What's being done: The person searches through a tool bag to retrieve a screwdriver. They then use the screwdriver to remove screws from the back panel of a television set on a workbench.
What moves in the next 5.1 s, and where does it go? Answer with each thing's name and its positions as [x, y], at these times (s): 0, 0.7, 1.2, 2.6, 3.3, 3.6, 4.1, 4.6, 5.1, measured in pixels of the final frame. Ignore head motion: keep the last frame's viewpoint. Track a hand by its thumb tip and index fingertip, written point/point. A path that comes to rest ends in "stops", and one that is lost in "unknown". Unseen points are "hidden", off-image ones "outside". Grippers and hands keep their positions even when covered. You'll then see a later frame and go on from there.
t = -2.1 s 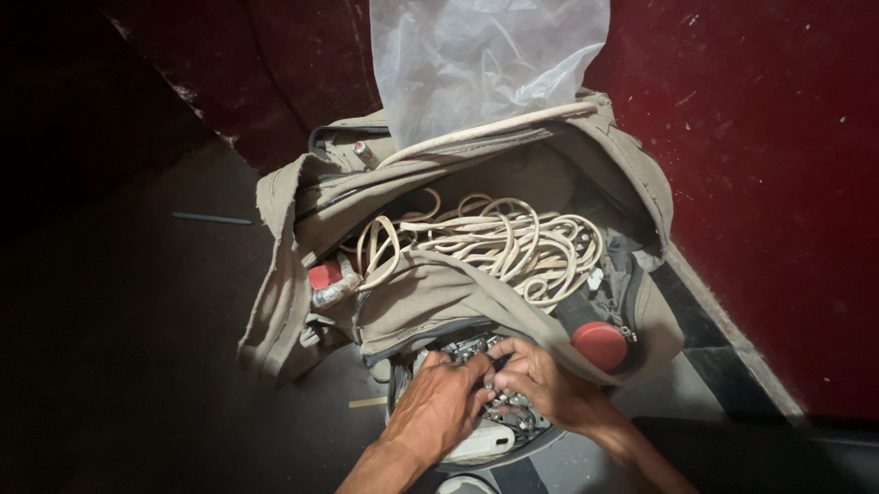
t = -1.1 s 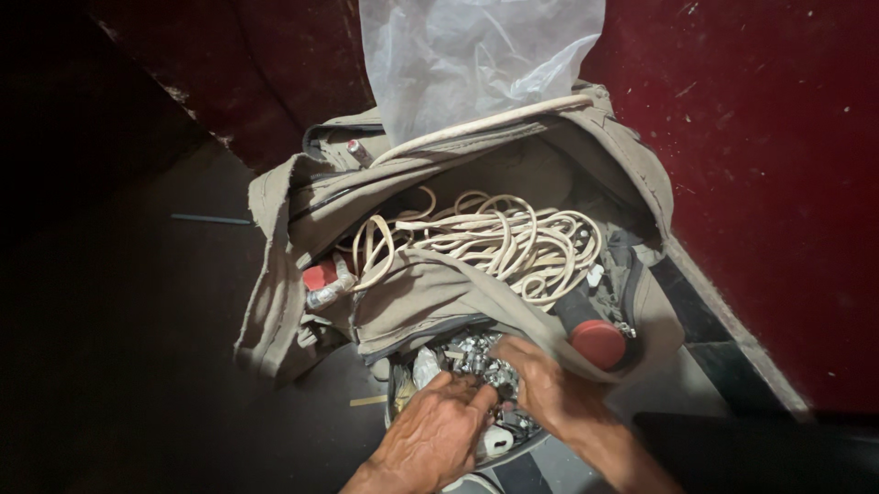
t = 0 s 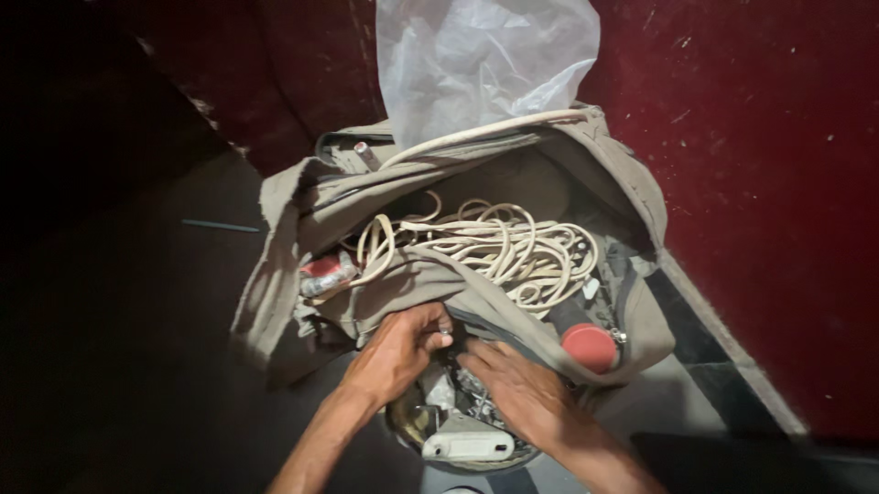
right hand: [506, 387]/[472, 354] [557, 392]/[527, 364] [523, 367]/[504, 346] [515, 373]/[488, 345] [548, 369]/[532, 333] [527, 377]/[496, 329] [526, 370]/[521, 357] [515, 354]/[501, 334] [528, 378]/[517, 363]

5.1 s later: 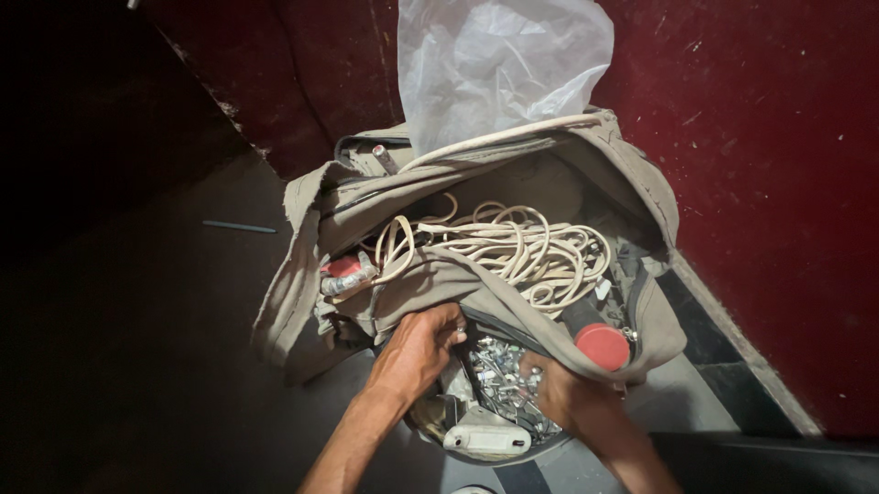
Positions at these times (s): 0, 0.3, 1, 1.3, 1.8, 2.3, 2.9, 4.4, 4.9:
right hand: [542, 381]/[530, 365] [542, 366]/[549, 357] [553, 356]/[539, 330] [551, 359]/[530, 338] [516, 367]/[488, 339] [560, 383]/[538, 353] [521, 368]/[492, 338] [551, 376]/[531, 356] [542, 371]/[516, 346]

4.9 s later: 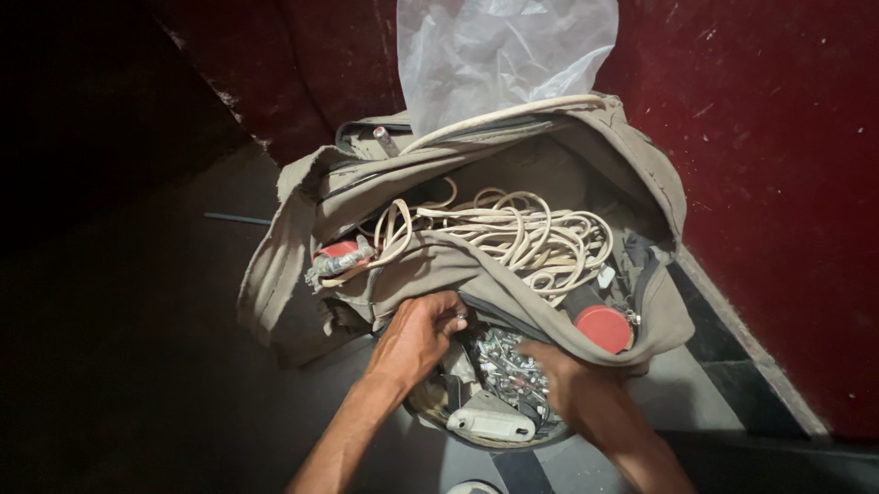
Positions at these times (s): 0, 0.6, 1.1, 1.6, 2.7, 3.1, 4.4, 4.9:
right hand: [544, 367]/[518, 342] [547, 365]/[528, 346] [509, 365]/[504, 357] [529, 349]/[544, 340] [517, 370]/[490, 344] [566, 404]/[521, 380] [555, 410]/[519, 395] [544, 392]/[526, 381]

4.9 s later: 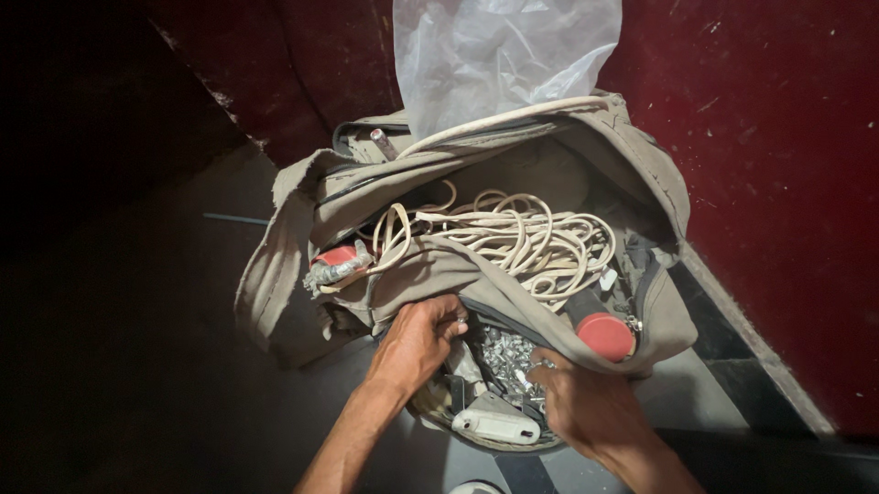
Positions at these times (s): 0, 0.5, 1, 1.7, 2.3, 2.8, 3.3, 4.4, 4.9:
right hand: [551, 388]/[533, 377] [514, 355]/[523, 330] [528, 361]/[508, 340] [507, 362]/[503, 358] [505, 360]/[506, 354] [506, 350]/[510, 342] [525, 342]/[529, 334] [527, 348]/[528, 342] [539, 347]/[536, 341]

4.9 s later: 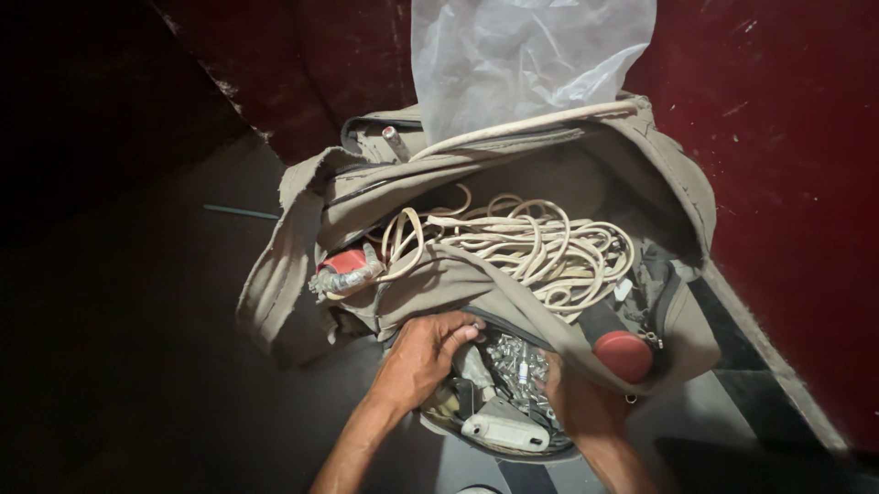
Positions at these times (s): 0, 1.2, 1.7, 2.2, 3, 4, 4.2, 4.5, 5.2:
beige canvas tool bag: [482, 270] [486, 296] outside outside hidden hidden hidden hidden hidden
small metal screw: hidden [509, 365] outside outside hidden hidden hidden hidden hidden
left hand: [474, 329]/[478, 325] [491, 357]/[498, 363] outside unknown
right hand: [545, 356]/[542, 349] [514, 437]/[500, 405] outside outside unknown

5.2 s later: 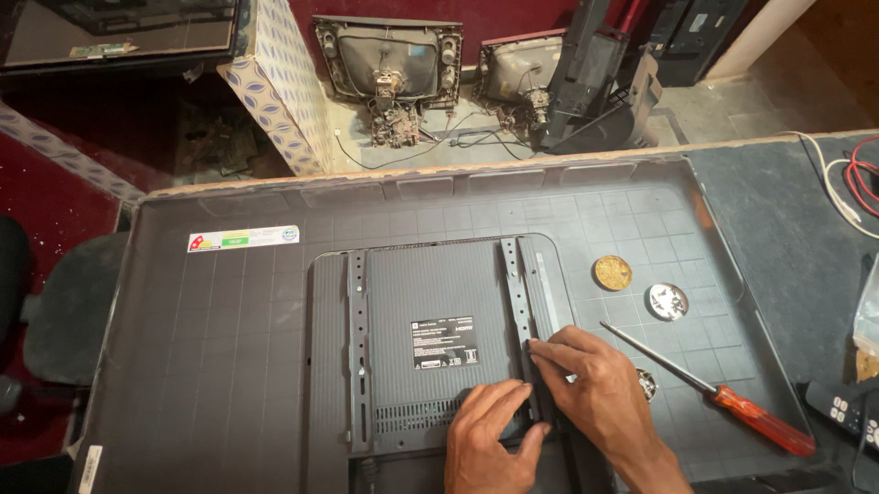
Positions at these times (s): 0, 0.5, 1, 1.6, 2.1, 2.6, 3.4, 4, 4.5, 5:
small metal screw: [529, 347] [539, 343] [545, 368] [546, 373] hidden hidden hidden hidden hidden hidden
slotted metal mounting bracket: [522, 325] [527, 323] [533, 330] [531, 326] [533, 334] [529, 334] [513, 345] [521, 341] stops
yellow soldering iron: hidden hidden hidden hidden hidden hidden outside outside outside [721, 456]
left hand: [542, 431]/[527, 387] [555, 414]/[535, 344] [552, 392]/[552, 356] [552, 397]/[548, 354] [557, 400]/[527, 339] [552, 402]/[535, 347] [544, 401]/[521, 346] [545, 401]/[529, 344] [545, 404]/[524, 344] [536, 404]/[510, 344]
right hand: [538, 361]/[532, 339] [553, 358]/[542, 340] [554, 376]/[554, 367] [559, 383]/[557, 364] [574, 389]/[576, 355] [687, 419]/[685, 391] outside unknown

